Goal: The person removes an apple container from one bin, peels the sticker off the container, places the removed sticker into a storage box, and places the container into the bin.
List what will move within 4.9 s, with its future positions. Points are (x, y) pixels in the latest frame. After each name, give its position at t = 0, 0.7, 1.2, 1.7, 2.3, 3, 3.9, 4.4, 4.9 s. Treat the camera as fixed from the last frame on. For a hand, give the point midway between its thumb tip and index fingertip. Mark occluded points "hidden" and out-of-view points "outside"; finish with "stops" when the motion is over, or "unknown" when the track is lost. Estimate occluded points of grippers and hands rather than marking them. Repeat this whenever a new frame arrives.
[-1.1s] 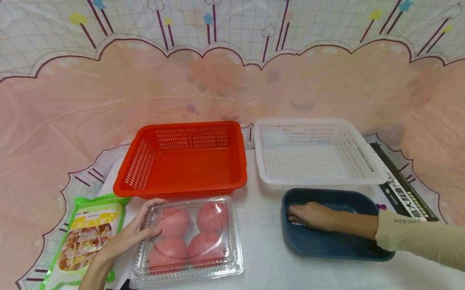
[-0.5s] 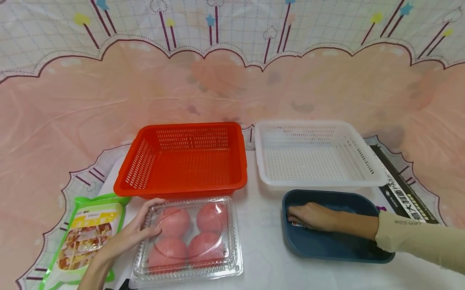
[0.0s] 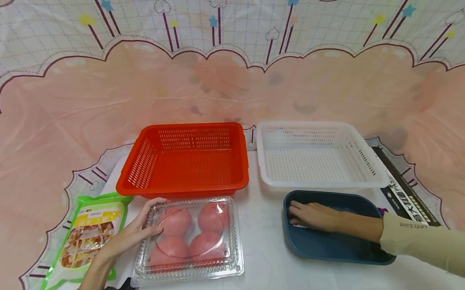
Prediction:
clear plastic container of apples: (190, 239) (190, 239) (190, 239) (190, 239) (190, 239) (191, 238) (198, 238) (200, 239) (196, 240)
left hand: (160, 211) (160, 211) (160, 211) (160, 211) (160, 209) (161, 208) (164, 205) (163, 206) (153, 201)
right hand: (287, 220) (290, 215) (283, 206) (236, 188) (220, 199) (220, 201) (225, 200) (230, 196) (228, 193)

